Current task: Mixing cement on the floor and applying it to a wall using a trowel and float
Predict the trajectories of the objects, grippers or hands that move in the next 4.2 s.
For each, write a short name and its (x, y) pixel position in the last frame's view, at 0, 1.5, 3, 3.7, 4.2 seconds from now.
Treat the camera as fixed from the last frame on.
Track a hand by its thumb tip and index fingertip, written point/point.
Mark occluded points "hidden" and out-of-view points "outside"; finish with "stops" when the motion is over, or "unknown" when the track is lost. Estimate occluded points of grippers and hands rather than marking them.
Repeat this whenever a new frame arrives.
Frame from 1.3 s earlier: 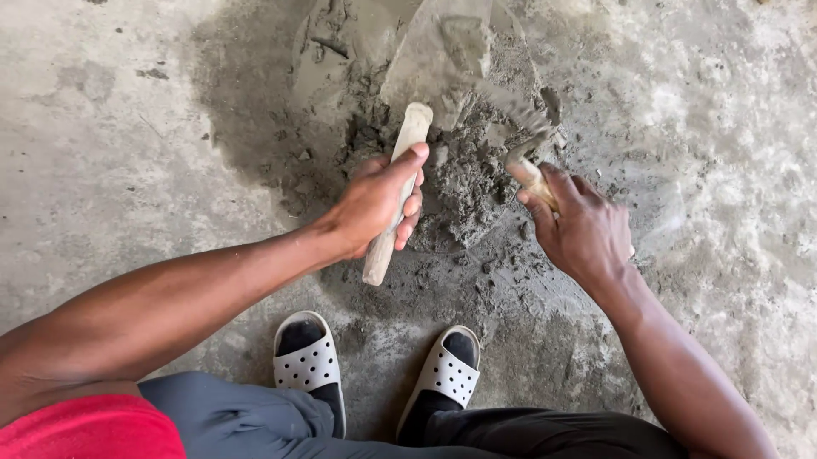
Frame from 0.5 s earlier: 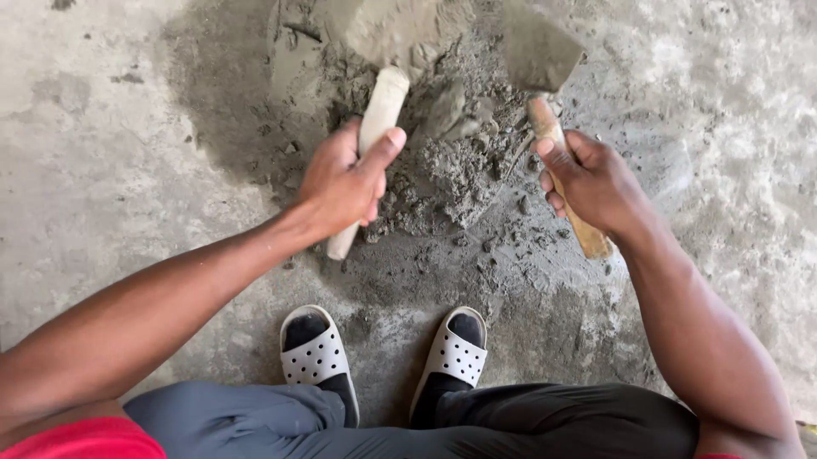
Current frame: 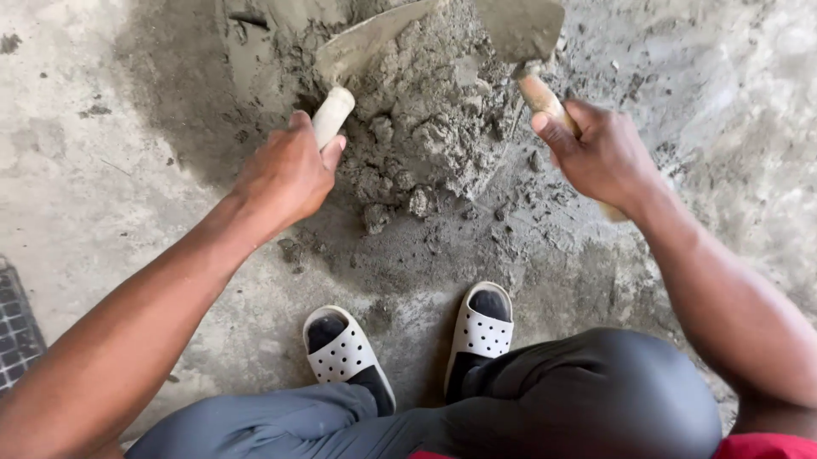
large trowel with pale wooden handle: (342, 92) outside (557, 41) (432, 41) (582, 3)
small trowel with tan wooden handle: (530, 80) (562, 115) (581, 167) (577, 196) (554, 228)
left hand: (332, 148)/(310, 147) outside (568, 27)/(573, 37) (470, 9)/(479, 11) (577, 14)/(564, 44)
right hand: (543, 127)/(556, 148) (570, 148)/(556, 179) (565, 210)/(556, 195) (563, 229)/(541, 229) (548, 238)/(527, 256)

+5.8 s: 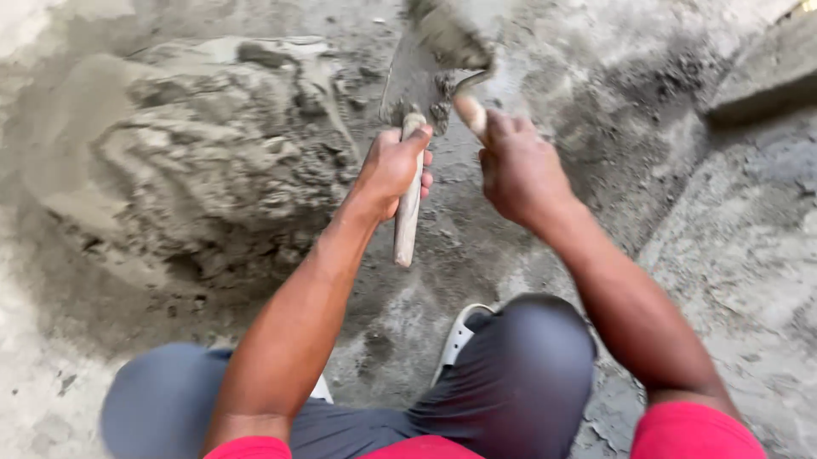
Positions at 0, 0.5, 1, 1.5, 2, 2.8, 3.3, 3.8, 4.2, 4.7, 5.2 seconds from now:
large trowel with pale wooden handle: (415, 119) (551, 110) (618, 115) (656, 133) (646, 130) (634, 138) (630, 144) (630, 141) (641, 143) (619, 132) (621, 122)
small trowel with tan wooden handle: (465, 97) (735, 91) (742, 162) (648, 208) (681, 182) (676, 190) (678, 175) (696, 203) (688, 195) outside (747, 157)
left hand: (422, 125)/(424, 149) (550, 118)/(543, 134) (612, 123)/(602, 136) (653, 131)/(637, 153) (640, 132)/(629, 152) (628, 135)/(617, 154) (622, 141)/(614, 162) (624, 143)/(609, 162) (636, 146)/(612, 160) (611, 137)/(594, 154) (611, 127)/(598, 144)
right hand: (487, 152)/(488, 126) (719, 123)/(755, 86) (737, 175)/(726, 185) (644, 217)/(657, 225) (680, 192)/(657, 208) (671, 186)/(659, 201) (689, 186)/(656, 199) (699, 209)/(697, 217) (684, 195)/(700, 203) outside (737, 167)/(730, 176)

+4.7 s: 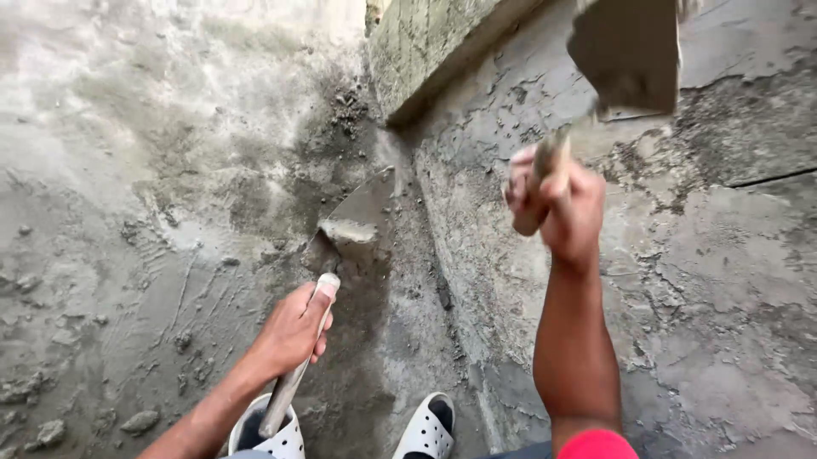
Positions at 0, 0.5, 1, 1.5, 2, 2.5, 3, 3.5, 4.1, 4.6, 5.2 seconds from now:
large trowel with pale wooden handle: (331, 275) (323, 261) (342, 263) (317, 260) (311, 235) (337, 248) (291, 262) (294, 266) (286, 263) (290, 263) (288, 257)
small trowel with tan wooden handle: (568, 130) (447, 221) (403, 253) (560, 110) (421, 218) (386, 240) (480, 178) (497, 115) outside outside outside
left hand: (328, 294)/(330, 320) (319, 277)/(325, 303) (341, 279)/(344, 300) (316, 280)/(321, 311) (307, 253)/(314, 272) (330, 268)/(338, 280) (293, 278)/(302, 305) (296, 281)/(303, 313) (288, 277)/(292, 303) (290, 277)/(293, 306) (289, 270)/(293, 297)
right hand: (542, 174)/(516, 167) (446, 243)/(449, 246) (403, 274)/(420, 259) (549, 143)/(517, 142) (418, 244)/(427, 234) (383, 263)/(399, 248) (444, 212)/(449, 201) (483, 134)/(475, 141) outside outside outside

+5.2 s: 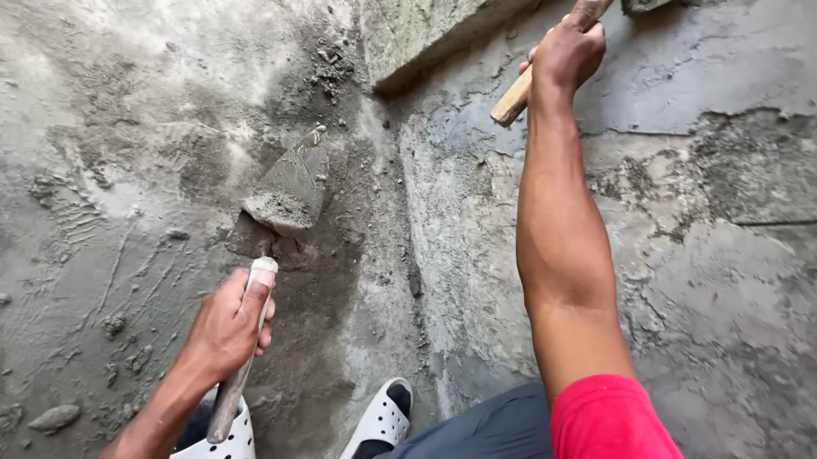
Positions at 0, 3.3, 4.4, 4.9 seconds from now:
large trowel with pale wooden handle: (266, 259) (290, 265) (298, 268) (281, 251)
small trowel with tan wooden handle: (590, 13) hidden outside outside
left hand: (266, 274)/(267, 304) (292, 287)/(295, 315) (299, 287)/(300, 309) (282, 271)/(286, 294)

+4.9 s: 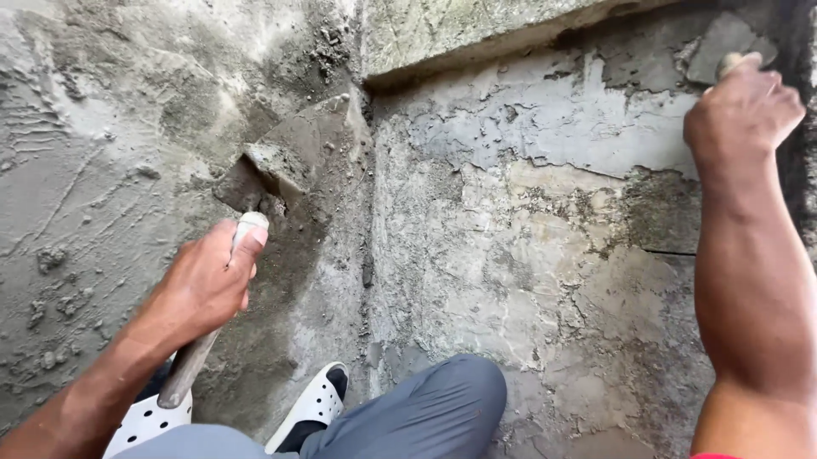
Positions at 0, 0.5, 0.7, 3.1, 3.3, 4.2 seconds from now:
small trowel with tan wooden handle: (735, 64) (657, 45) (692, 49) outside outside outside
right hand: (731, 97)/(740, 99) (657, 66)/(673, 67) (687, 84)/(706, 55) (42, 192)/(47, 167) (41, 209)/(34, 197) outside

